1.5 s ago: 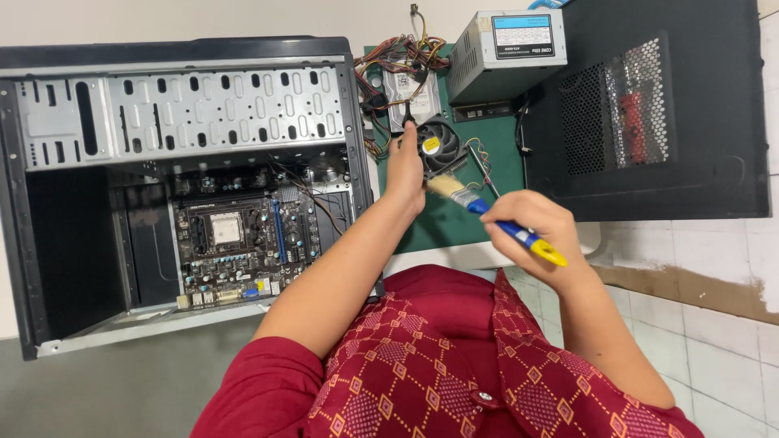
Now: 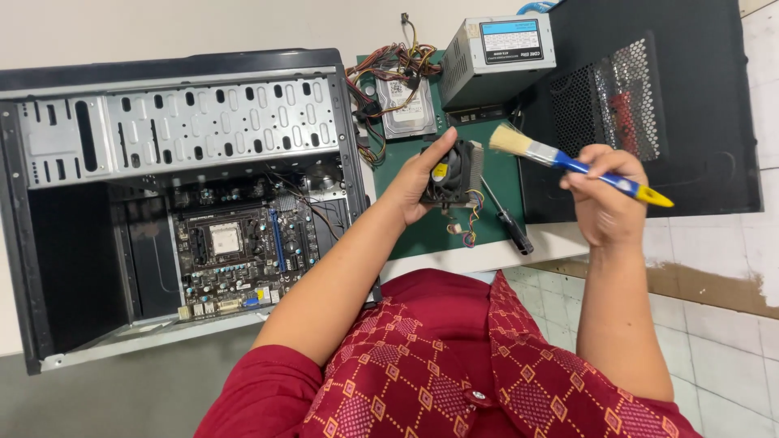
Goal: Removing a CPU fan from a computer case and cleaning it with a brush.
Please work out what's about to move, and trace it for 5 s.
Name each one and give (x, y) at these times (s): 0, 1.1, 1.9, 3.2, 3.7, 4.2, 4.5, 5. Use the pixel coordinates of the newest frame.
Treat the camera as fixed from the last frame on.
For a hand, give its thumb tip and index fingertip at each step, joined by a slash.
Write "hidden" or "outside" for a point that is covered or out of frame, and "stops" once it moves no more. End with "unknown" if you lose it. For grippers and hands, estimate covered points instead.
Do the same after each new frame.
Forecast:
blue and yellow paintbrush: (582, 168) (570, 180) (569, 194) (590, 190) (579, 189) (586, 175) stops
left hand: (452, 134)/(464, 155) (452, 135)/(457, 146) (454, 136)/(458, 148) (451, 133)/(457, 145) (462, 137)/(466, 143) (455, 137)/(459, 144) (457, 137)/(461, 142) (466, 145)/(468, 148)
right hand: (570, 180)/(593, 178) (561, 179)/(573, 176) (557, 193)/(566, 192) (566, 201)/(554, 190) (507, 187)/(510, 175) (504, 171)/(513, 164) (510, 157)/(517, 154) (504, 152)/(510, 157)

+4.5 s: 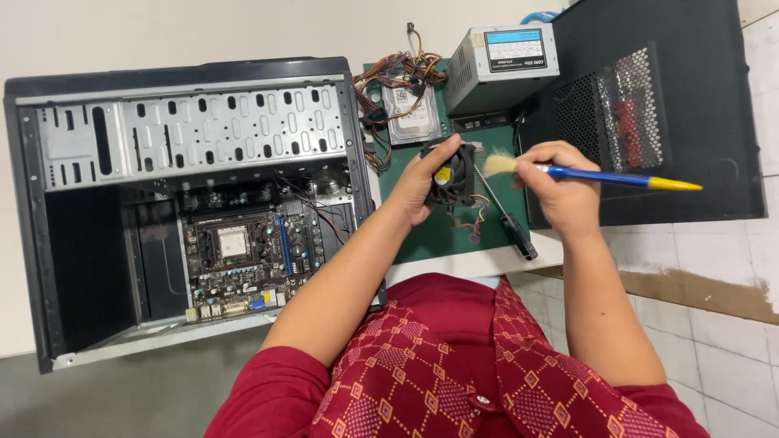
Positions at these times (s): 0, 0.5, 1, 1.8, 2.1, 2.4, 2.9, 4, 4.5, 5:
black CPU fan with heatsink: (454, 175) (458, 182) (463, 179) (488, 164) (454, 153) (447, 158) (459, 179) (467, 190) stops
blue and yellow paintbrush: (590, 175) (591, 175) (582, 153) (573, 173) (564, 188) (572, 212) (576, 215) (587, 198) (586, 214) (580, 206)
left hand: (461, 144)/(465, 148) (471, 151)/(473, 154) (479, 159)/(468, 149) (488, 174)/(465, 148) (434, 129)/(450, 142) (417, 116)/(440, 137) (442, 130)/(453, 150) (453, 144)/(451, 170) stops
right hand: (514, 163)/(521, 161) (508, 158)/(514, 163) (519, 161)/(517, 158) (503, 166)/(504, 157) (521, 158)/(517, 150) (506, 184)/(532, 169) (510, 198)/(506, 210) (521, 175)/(516, 195) (510, 187)/(510, 208) (510, 192)/(510, 184)

